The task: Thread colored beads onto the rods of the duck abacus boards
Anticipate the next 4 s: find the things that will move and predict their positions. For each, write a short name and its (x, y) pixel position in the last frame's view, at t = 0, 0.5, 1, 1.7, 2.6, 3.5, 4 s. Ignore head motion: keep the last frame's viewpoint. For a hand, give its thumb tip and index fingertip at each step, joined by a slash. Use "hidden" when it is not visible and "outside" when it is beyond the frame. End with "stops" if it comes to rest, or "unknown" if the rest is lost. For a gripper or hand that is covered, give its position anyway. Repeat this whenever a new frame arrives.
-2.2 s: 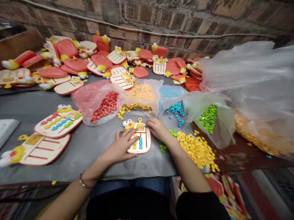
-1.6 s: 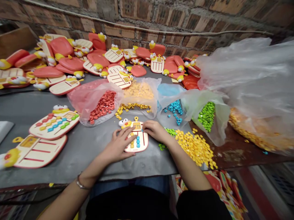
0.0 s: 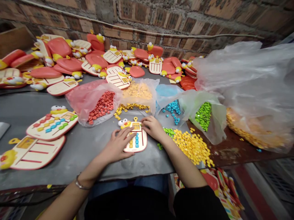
green bead: (142, 125) (142, 131) stops
green bead: hidden hidden (143, 124) (143, 145) stops
right hand: (141, 127)/(140, 128) (159, 140)/(157, 139) (142, 125)/(141, 126) (151, 131)/(148, 136) (143, 129)/(144, 130) (139, 125)/(141, 128) (180, 118)/(179, 120)

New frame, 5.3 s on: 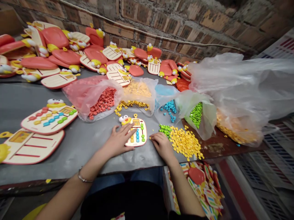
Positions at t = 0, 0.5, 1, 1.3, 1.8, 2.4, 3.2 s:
green bead: (142, 127) (142, 127) (142, 127) (142, 127) (142, 127) (142, 127) (149, 135)
green bead: (143, 140) (143, 140) (143, 140) (143, 140) (143, 140) (143, 140) (144, 149)
green bead: (143, 136) (143, 136) (143, 136) (143, 136) (143, 136) (143, 136) (146, 147)
green bead: (142, 125) (142, 125) (142, 125) (142, 125) (142, 125) (142, 125) (150, 132)
left hand: (133, 145)/(138, 130) (133, 146)/(137, 130) (134, 147)/(137, 130) (133, 148)/(137, 130) (134, 149)/(137, 130) (133, 148)/(137, 130) (134, 147)/(130, 122)
right hand: (152, 138)/(150, 141) (152, 133)/(150, 135) (142, 121)/(141, 124) (141, 122)/(141, 120) (140, 124)/(140, 119) (138, 118)/(143, 120) (150, 126)/(146, 129)

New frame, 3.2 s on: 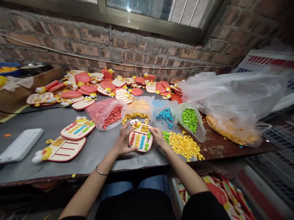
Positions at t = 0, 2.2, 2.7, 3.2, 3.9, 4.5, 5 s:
duck abacus board: (124, 96) (124, 96) (124, 96) (124, 96) (126, 94) (129, 93) (139, 139)
left hand: (138, 146)/(134, 126) (134, 134)/(132, 134) (137, 138)/(136, 137) (134, 139)/(135, 139) (131, 133)/(131, 134) (126, 131)/(128, 132) (125, 131)/(126, 129)

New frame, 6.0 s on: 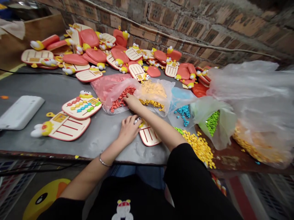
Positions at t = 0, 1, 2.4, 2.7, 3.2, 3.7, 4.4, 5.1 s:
red bead: hidden (155, 120) (143, 141) stops
red bead: hidden hidden hidden hidden hidden (154, 110) (156, 122) (143, 133)
left hand: (139, 128)/(142, 122) (149, 147)/(149, 125) (143, 146)/(148, 122) (143, 148)/(148, 123) (144, 147)/(148, 123) (144, 147)/(148, 123) (144, 145)/(147, 121) (143, 145)/(146, 120)

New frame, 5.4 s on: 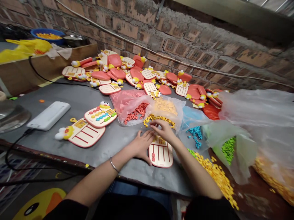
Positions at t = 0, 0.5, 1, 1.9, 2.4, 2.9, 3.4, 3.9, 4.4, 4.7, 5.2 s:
red bead: hidden hidden (167, 140) (153, 150) stops
red bead: hidden hidden hidden hidden hidden (167, 139) (153, 145) stops
right hand: (150, 126)/(148, 126) (142, 119)/(141, 118) (168, 140)/(166, 143) (148, 122)/(146, 121) (154, 123)/(152, 123) (167, 141)/(166, 141) (154, 145)/(153, 144) (163, 143)/(160, 141) (170, 139)/(166, 137) (169, 139)/(166, 138) (171, 138)/(168, 136)

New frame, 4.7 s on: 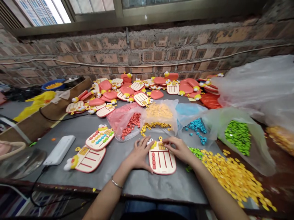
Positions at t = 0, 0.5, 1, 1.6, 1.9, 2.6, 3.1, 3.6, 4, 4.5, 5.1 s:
yellow bead: hidden hidden hidden (169, 135) (170, 140) (165, 147) (158, 156) (159, 167) stops
yellow bead: hidden hidden hidden hidden hidden hidden hidden hidden (161, 135) (166, 147) (159, 162)
left hand: (154, 175)/(154, 142) (154, 175)/(154, 141) (155, 175)/(154, 142) (155, 173)/(154, 142) (156, 173)/(155, 143) (156, 172)/(156, 145) (156, 173)/(155, 145) (155, 175)/(156, 147) (154, 174)/(158, 148) (154, 175)/(158, 149) (155, 174)/(157, 146)
right hand: (164, 144)/(162, 144) (166, 142)/(164, 141) (166, 132)/(163, 132) (168, 136)/(166, 135) (167, 141)/(165, 138) (166, 148)/(163, 148) (156, 157)/(153, 154) (143, 136)/(142, 138) (159, 136)/(160, 135) (166, 149)/(166, 151) (154, 146)/(153, 145)

